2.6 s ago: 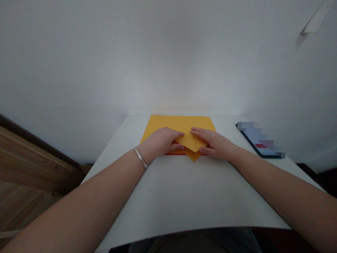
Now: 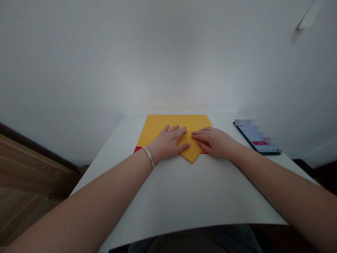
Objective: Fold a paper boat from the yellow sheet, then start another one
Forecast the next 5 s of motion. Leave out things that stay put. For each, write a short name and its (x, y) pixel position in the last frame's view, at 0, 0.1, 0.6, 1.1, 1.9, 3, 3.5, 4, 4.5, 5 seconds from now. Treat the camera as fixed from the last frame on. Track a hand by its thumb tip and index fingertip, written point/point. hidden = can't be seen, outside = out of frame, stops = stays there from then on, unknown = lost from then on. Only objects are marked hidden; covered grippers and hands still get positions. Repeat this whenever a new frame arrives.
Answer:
left hand: (189, 145)/(187, 131) (188, 143)/(188, 131) (186, 144)/(188, 132) (182, 140)/(182, 129) (175, 154)/(181, 135) (190, 151)/(186, 132) (192, 158)/(185, 133) (191, 157)/(186, 132) (187, 152)/(189, 139) (186, 147)/(189, 143)
right hand: (200, 143)/(191, 137) (200, 143)/(192, 137) (205, 136)/(201, 135) (197, 161)/(186, 147) (201, 159)/(190, 151) (197, 144)/(191, 134) (201, 135)/(200, 131) (197, 159)/(187, 145) (196, 151)/(193, 149) (200, 148)/(198, 147)

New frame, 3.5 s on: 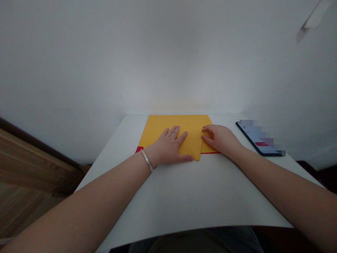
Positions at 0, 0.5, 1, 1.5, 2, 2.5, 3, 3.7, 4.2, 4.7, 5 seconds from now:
folded yellow paper: (189, 143) (188, 143) (191, 145) (194, 147) (193, 149) (193, 150) (192, 147) (191, 149) (192, 147) (193, 149) (193, 149)
left hand: (194, 159)/(187, 133) (193, 158)/(188, 133) (188, 153)/(191, 139) (187, 148)/(191, 144) (185, 150)/(185, 150) (181, 149)/(180, 151) (188, 152)/(192, 136) (182, 149)/(179, 147) (173, 144)/(172, 149) (176, 145)/(172, 147) (178, 145)/(175, 147)
right hand: (203, 136)/(202, 132) (198, 160)/(188, 146) (198, 152)/(195, 150) (202, 149)/(200, 148) (199, 153)/(202, 153) (200, 150)/(202, 150) (201, 151)/(190, 137) (205, 148)/(201, 146) (205, 145)/(205, 147) (205, 147)/(209, 148) (199, 145)/(207, 147)

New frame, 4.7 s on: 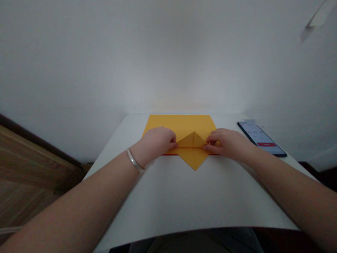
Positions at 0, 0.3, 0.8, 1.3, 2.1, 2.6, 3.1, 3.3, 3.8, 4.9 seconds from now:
left hand: (175, 144)/(171, 147) (177, 144)/(174, 146) (177, 146)/(172, 149) (177, 147)/(169, 149) (172, 148)/(174, 147) (188, 143)/(192, 129) (191, 150)/(192, 129) (191, 150)/(192, 129) (192, 150)/(194, 135) (193, 151)/(196, 136)
right hand: (206, 146)/(210, 148) (199, 144)/(208, 147) (198, 140)/(205, 144) (198, 140)/(204, 145) (198, 141)/(203, 145) (193, 137)/(199, 141) (194, 136)/(198, 140) (194, 136)/(198, 138) (202, 141)/(204, 138) (204, 144)/(207, 143)

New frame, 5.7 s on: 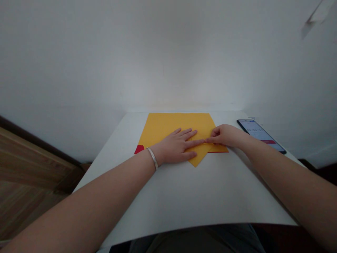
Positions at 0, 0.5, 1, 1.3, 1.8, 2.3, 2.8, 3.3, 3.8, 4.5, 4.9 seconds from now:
left hand: (196, 154)/(206, 140) (196, 154)/(205, 143) (197, 154)/(202, 138) (195, 144)/(198, 135) (186, 141)/(193, 134) (190, 140)/(193, 136) (185, 143)/(190, 134) (176, 145)/(186, 135) (195, 148)/(197, 135) (194, 148)/(197, 136) (186, 142)/(193, 137)
right hand: (204, 141)/(214, 143) (209, 144)/(214, 144) (204, 139)/(206, 140) (200, 141)/(201, 141) (204, 143)/(194, 145) (201, 144)/(189, 146) (203, 147)/(195, 148) (206, 148)/(197, 149) (200, 146)/(193, 147) (211, 145)/(206, 148) (213, 150)/(210, 150)

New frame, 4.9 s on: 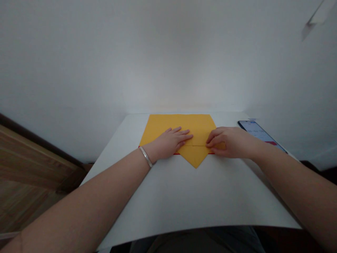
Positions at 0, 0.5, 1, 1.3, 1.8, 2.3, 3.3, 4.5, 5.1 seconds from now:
folded yellow paper: (193, 146) (194, 148) (195, 149) (196, 149) (193, 143) (193, 142) (196, 124) (193, 138) (193, 143)
left hand: (186, 141)/(193, 137) (180, 145)/(186, 138) (179, 146)/(187, 137) (176, 146)/(185, 138) (187, 141)/(187, 131) (188, 140)/(188, 128) (182, 122)/(183, 121) (176, 128)/(183, 124) (185, 128)/(186, 120)
right hand: (212, 150)/(209, 150) (213, 147)/(214, 150) (209, 146)/(210, 142) (213, 145)/(210, 143) (203, 139)/(203, 135) (198, 140)/(200, 132) (211, 126)/(209, 125) (203, 142)/(197, 134) (204, 135)/(201, 131)

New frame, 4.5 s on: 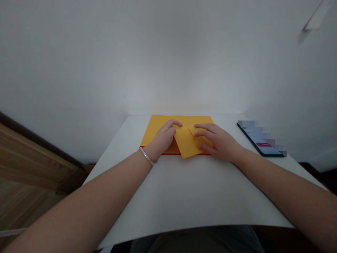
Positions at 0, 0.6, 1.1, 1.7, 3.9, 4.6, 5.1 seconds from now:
left hand: (174, 131)/(181, 127) (183, 132)/(184, 123) (179, 132)/(186, 131) (178, 132)/(184, 131) (181, 150)/(178, 151) (183, 146)/(179, 147) (182, 147)/(178, 148)
right hand: (200, 145)/(194, 137) (202, 138)/(199, 134) (202, 137)/(199, 137) (199, 149)/(193, 143) (202, 150)/(208, 151) (202, 146)/(203, 148) (197, 147)/(202, 150)

